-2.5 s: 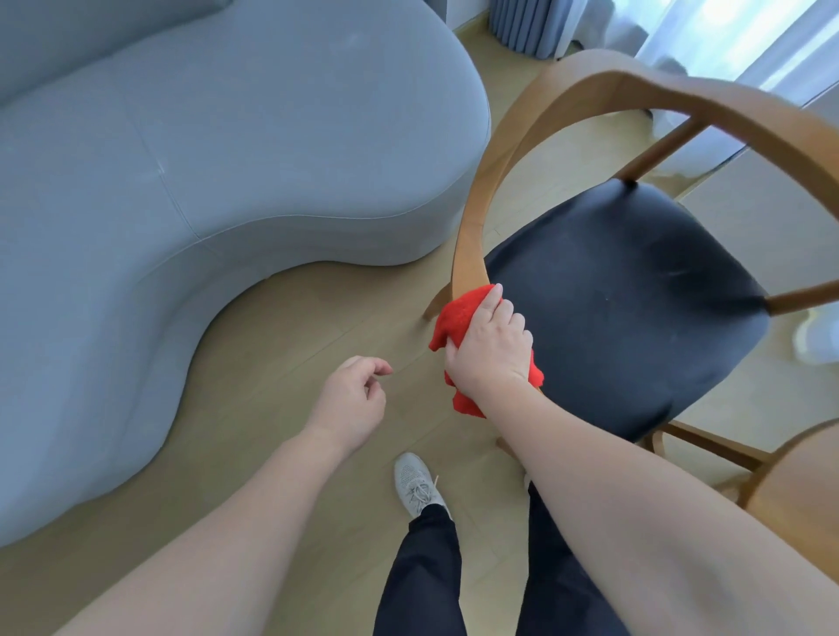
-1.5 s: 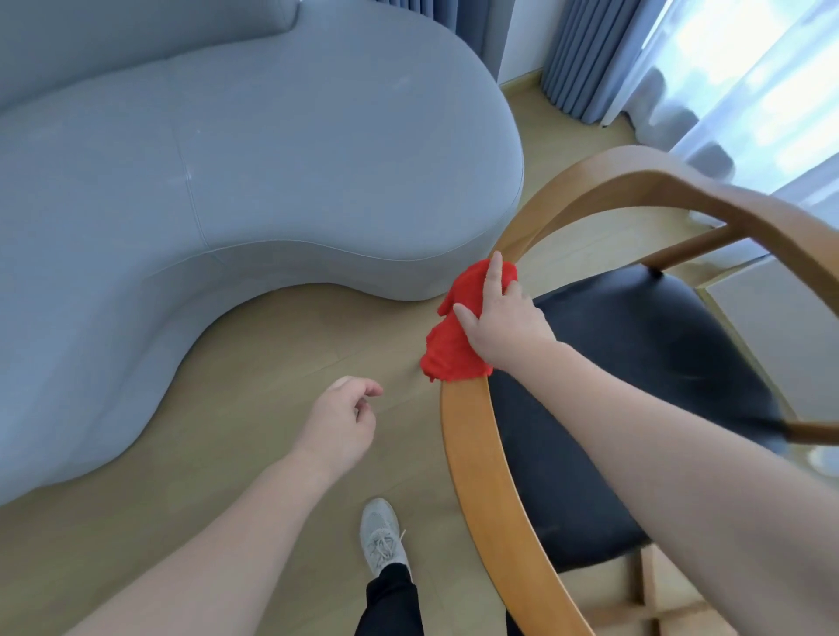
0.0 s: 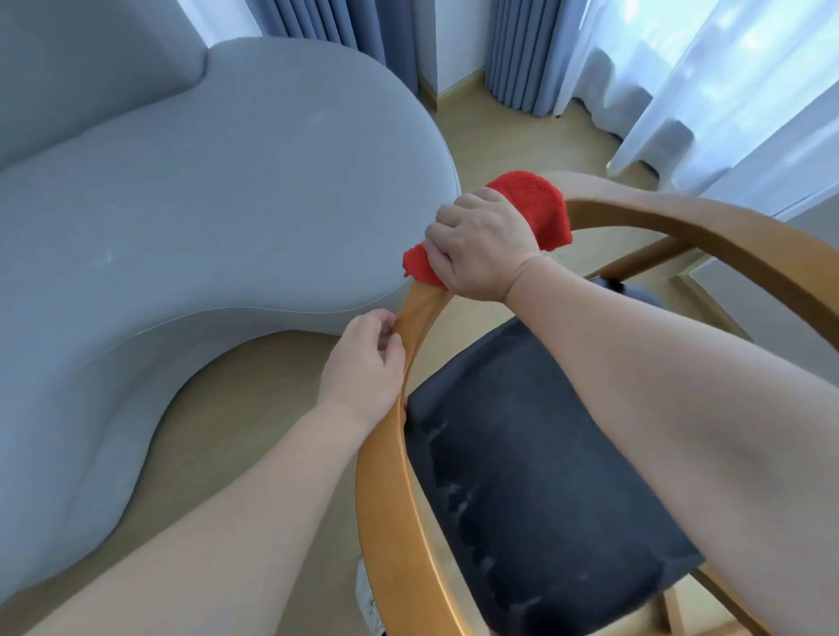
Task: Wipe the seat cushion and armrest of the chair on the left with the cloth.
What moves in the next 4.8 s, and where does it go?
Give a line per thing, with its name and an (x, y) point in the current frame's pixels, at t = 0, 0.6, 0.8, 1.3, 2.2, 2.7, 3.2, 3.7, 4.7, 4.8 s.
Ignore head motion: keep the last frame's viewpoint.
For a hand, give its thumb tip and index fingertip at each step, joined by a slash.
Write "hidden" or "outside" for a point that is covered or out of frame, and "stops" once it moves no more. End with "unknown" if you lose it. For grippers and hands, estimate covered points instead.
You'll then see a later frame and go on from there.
red cleaning cloth: (501, 223) (562, 209) (623, 210) (682, 226) outside outside outside outside (592, 341) (605, 273)
left hand: (396, 325)/(399, 312) (478, 204)/(474, 204) (491, 194)/(486, 201) (490, 201)/(478, 203) (506, 202)/(478, 193) (636, 290)/(621, 264) (709, 379)/(702, 355) (727, 466)/(726, 420) (498, 337)/(491, 277) (449, 332)/(437, 263)
right hand: (427, 232)/(453, 248) (532, 162)/(531, 194) (597, 162)/(589, 194) (635, 181)/(633, 208) (804, 274)/(836, 239) outside outside outside (602, 343)/(626, 291) (604, 285)/(644, 246)

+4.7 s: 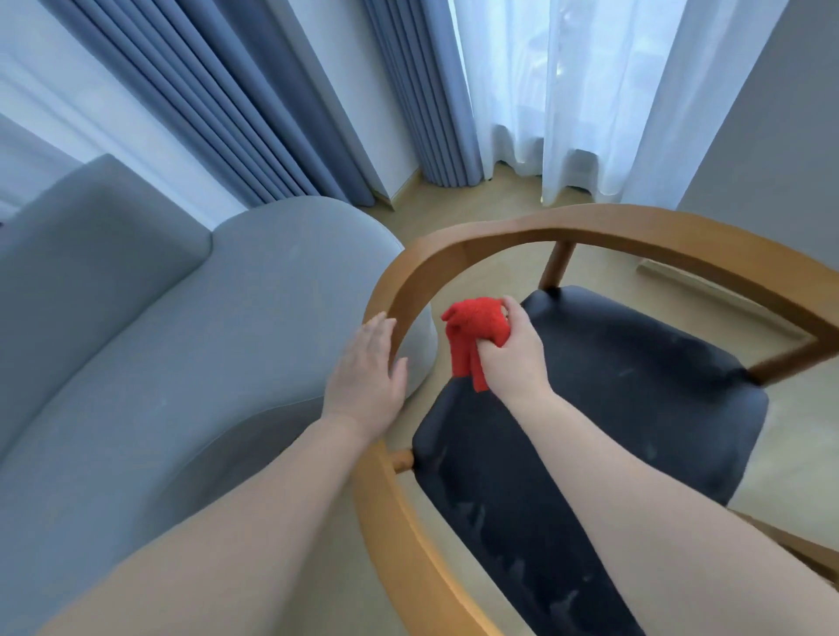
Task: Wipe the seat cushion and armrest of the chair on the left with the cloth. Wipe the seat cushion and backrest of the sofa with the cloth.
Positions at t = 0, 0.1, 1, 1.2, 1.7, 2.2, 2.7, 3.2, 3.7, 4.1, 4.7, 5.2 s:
red cleaning cloth: (476, 333) (481, 284) (461, 260) (430, 286) (384, 441) (100, 506) outside outside outside outside outside outside
left hand: (407, 352)/(393, 313) (384, 362)/(361, 318) (365, 408)/(378, 335) (353, 406)/(375, 336) (328, 409)/(364, 353) (38, 506)/(65, 439) outside outside outside outside outside outside
right hand: (483, 332)/(484, 291) (482, 293)/(499, 257) (439, 279)/(476, 246) (410, 313)/(441, 272) (407, 455)/(373, 434) (144, 490)/(60, 494) unknown

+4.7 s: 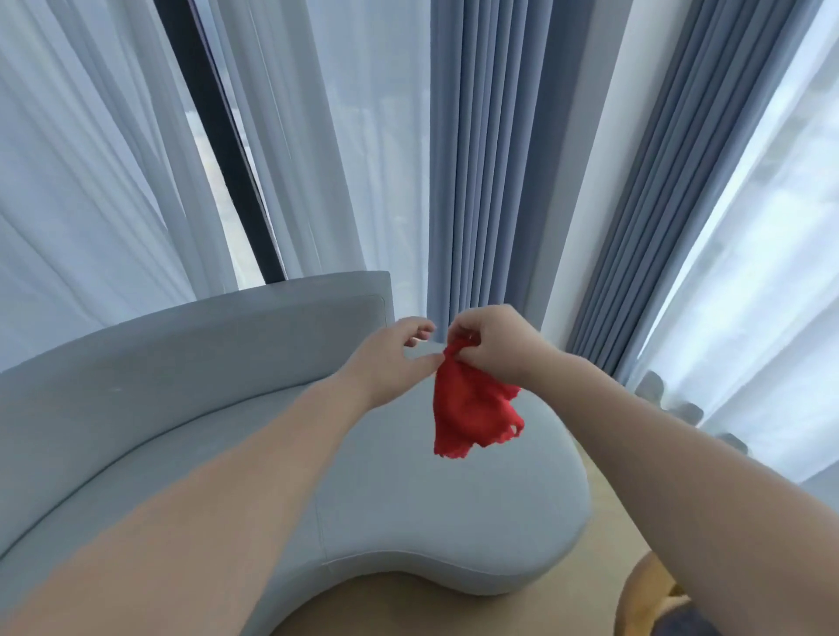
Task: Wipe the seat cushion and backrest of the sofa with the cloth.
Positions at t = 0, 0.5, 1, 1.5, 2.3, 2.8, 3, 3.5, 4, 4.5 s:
red cleaning cloth: (471, 400) (446, 323) (484, 369) (545, 413) (541, 455) (544, 419) (543, 414) (529, 428) (499, 460) (512, 391)
left hand: (440, 358)/(437, 335) (419, 320)/(430, 319) (464, 359)/(474, 359) (494, 407)/(501, 402) (464, 433)/(460, 420) stops
right hand: (462, 351)/(450, 348) (463, 295)/(457, 288) (503, 372)/(498, 367) (552, 405)/(546, 401) (513, 454)/(531, 444) (531, 412)/(544, 401) (527, 402)/(544, 398) (518, 436)/(519, 426) (492, 474)/(483, 460) (512, 403)/(507, 396)

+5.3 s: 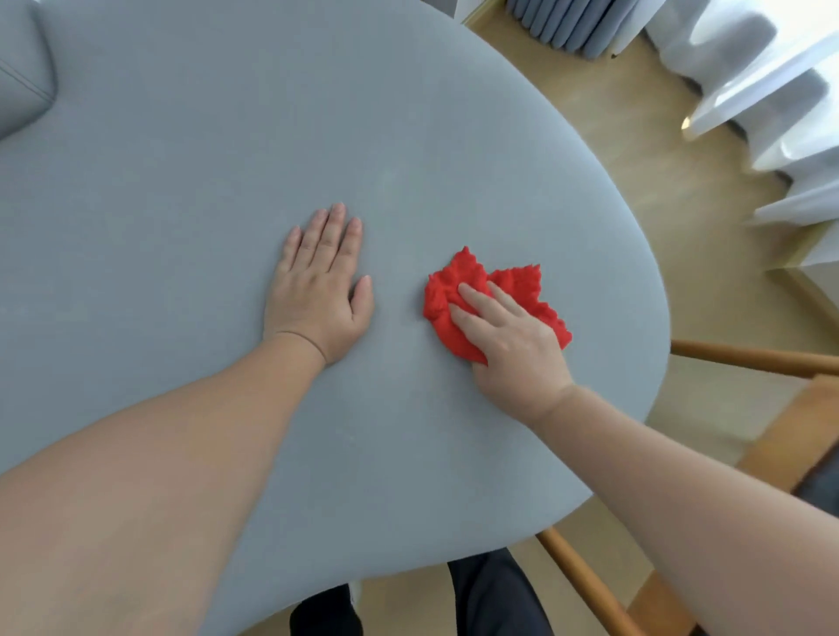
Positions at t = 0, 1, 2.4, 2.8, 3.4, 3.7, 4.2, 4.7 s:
red cleaning cloth: (490, 307) (613, 346) (369, 271) (376, 159) (361, 235) (359, 225) outside (319, 57)
left hand: (364, 276)/(347, 222) (361, 428)/(353, 371) (242, 389)/(225, 334) (240, 388)/(226, 335) (215, 241)/(184, 190) (210, 223)/(181, 175) stops
right hand: (487, 347)/(456, 313) (604, 389)/(592, 330) (394, 284)/(368, 283) (404, 191)/(373, 169) (355, 279)/(336, 258) (354, 245)/(336, 246) (379, 16)/(371, 3) (308, 64)/(305, 58)

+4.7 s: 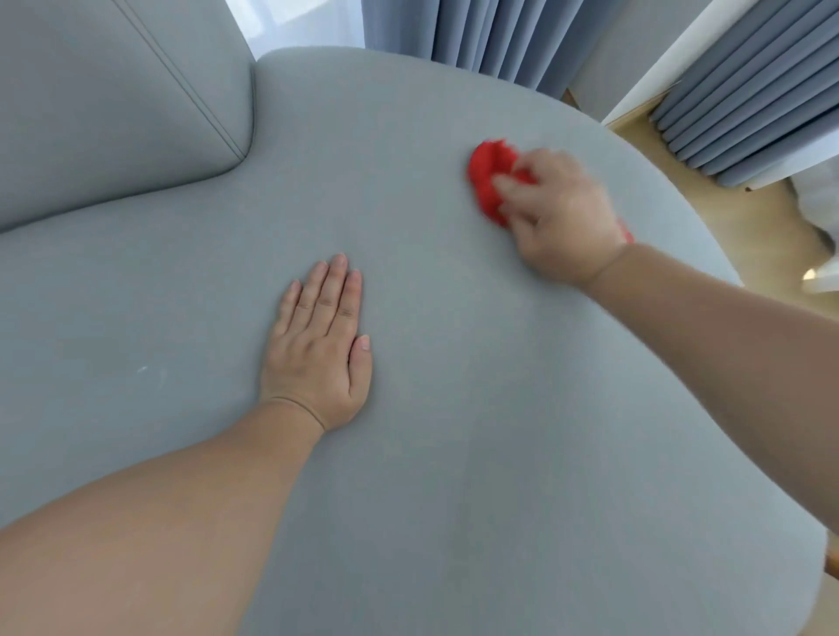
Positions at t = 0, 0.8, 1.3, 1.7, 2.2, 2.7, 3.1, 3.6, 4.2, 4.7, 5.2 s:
red cleaning cloth: (524, 191) (480, 81) (399, 182) (363, 107) (315, 59) (317, 139) (312, 203) (323, 397) (340, 243) (373, 238) (431, 354)
left hand: (361, 330)/(347, 269) (361, 331)/(348, 271) (363, 331)/(351, 272) (362, 331)/(351, 269) (364, 332)/(352, 271) (364, 332)/(355, 274) (232, 458)/(226, 396) (218, 476)/(211, 411) stops
right hand: (514, 199)/(504, 183) (470, 77)/(467, 64) (372, 195)/(364, 190) (337, 111)/(331, 110) (290, 59)/(294, 71) (269, 153)/(273, 154) (271, 215)/(267, 203) (275, 428)/(274, 405) (327, 256)/(318, 231) (362, 256)/(352, 229) (406, 373)/(401, 343)

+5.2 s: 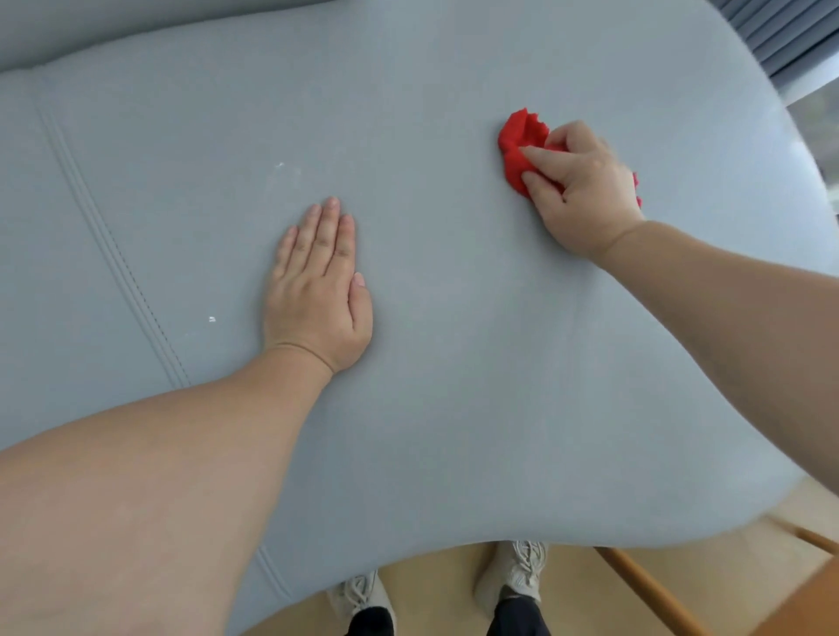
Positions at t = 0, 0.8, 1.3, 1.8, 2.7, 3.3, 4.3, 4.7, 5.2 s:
red cleaning cloth: (551, 160) (551, 347) (542, 464) (484, 215) (474, 490) (387, 472) (325, 263) (300, 141) (267, 14)
left hand: (354, 272)/(337, 215) (359, 313)/(336, 249) (337, 420)/(314, 357) (332, 425)/(315, 363) (328, 428)/(314, 366) (118, 394)/(86, 337) (137, 375)/(108, 321) stops
right hand: (528, 177)/(513, 162) (516, 363)/(502, 342) (507, 487)/(489, 458) (453, 208)/(450, 195) (432, 523)/(418, 495) (372, 505)/(344, 503) (298, 300)/(280, 276) (279, 154)/(261, 146) (226, 17)/(217, 4)

